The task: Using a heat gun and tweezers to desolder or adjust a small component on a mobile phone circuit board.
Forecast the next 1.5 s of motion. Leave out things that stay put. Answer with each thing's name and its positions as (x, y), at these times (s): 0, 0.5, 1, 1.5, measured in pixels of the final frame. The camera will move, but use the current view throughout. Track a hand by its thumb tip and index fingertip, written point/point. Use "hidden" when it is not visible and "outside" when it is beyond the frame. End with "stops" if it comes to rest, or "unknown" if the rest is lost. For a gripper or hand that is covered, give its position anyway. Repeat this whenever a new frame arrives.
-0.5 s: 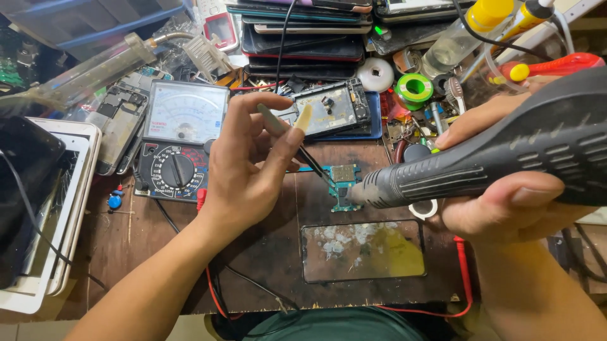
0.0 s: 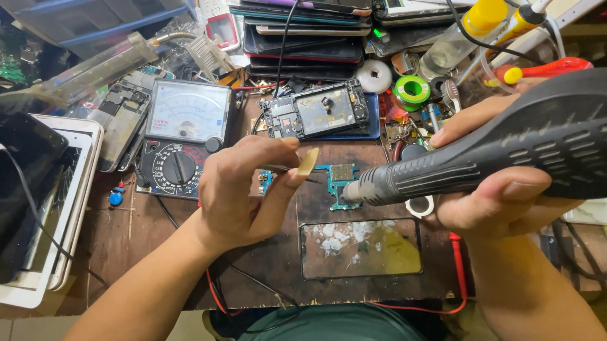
metal tweezers: (283, 170) (301, 174) hidden hidden
small pale wooden spatula: (307, 162) (337, 177) (361, 216) (363, 220)
left hand: (294, 169)/(276, 144) (324, 184)/(312, 160) (343, 212)/(337, 203) (340, 208)/(339, 208)
right hand: (527, 163)/(563, 112) (534, 169)/(584, 128) (532, 159)/(580, 124) (517, 162)/(529, 156)

